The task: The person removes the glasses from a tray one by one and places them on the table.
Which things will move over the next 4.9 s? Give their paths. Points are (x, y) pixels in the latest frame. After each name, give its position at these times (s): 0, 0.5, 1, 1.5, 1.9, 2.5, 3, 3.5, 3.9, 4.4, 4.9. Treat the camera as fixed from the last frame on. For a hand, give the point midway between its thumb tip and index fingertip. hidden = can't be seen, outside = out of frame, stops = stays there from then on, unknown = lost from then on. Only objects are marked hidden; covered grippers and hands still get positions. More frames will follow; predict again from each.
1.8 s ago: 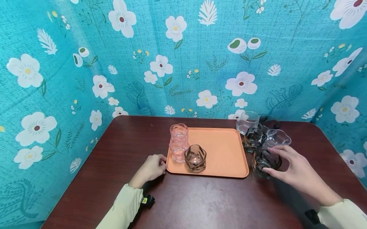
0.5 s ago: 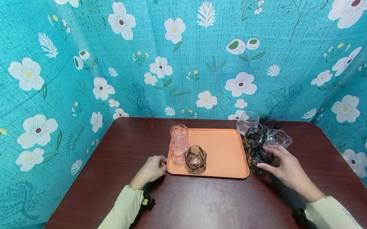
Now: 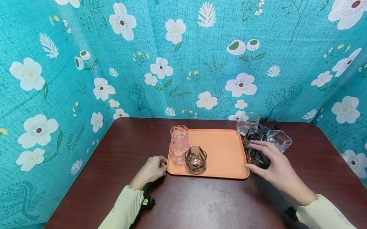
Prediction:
smoky brown faceted glass: (196, 160) (196, 160) (196, 159) (196, 159) (196, 159) (208, 154) (243, 164) (269, 181) (284, 177) (287, 167) (285, 163)
right hand: (251, 156) (209, 157) (197, 156) (197, 156) (197, 156) (209, 150) (242, 160) (269, 176) (287, 170) (293, 162) (291, 158)

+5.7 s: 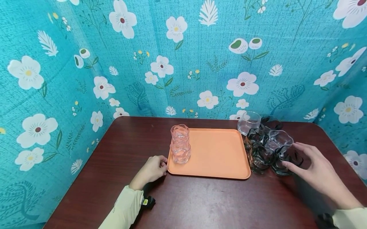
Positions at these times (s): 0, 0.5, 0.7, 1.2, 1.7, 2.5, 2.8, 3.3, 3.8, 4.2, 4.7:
clear wavy glass: (180, 134) (180, 134) (180, 134) (180, 134) (180, 134) (179, 134) (180, 134) (189, 134) (196, 134) (208, 135) (230, 161)
right hand: (293, 153) (274, 148) (262, 148) (220, 143) (192, 134) (179, 129) (180, 128) (188, 129) (197, 129) (209, 131) (230, 157)

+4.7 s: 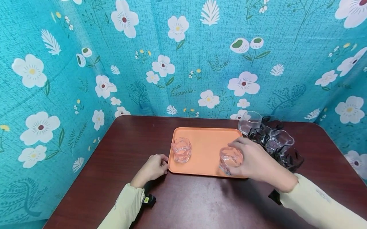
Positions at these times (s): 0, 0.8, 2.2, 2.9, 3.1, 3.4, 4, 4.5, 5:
clear wavy glass: (231, 160) (269, 186) (261, 181) stops
right hand: (230, 156) (269, 182) (267, 166) (238, 147) (222, 143) (204, 139) (185, 147) stops

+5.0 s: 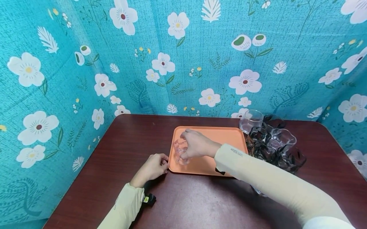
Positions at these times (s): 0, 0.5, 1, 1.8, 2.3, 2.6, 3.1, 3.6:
clear wavy glass: (183, 151) (195, 141) (218, 132) (262, 137) (294, 160) (311, 175) (304, 188) (300, 185)
right hand: (184, 147) (195, 137) (218, 129) (265, 134) (298, 157) (313, 171) (308, 188) (304, 183)

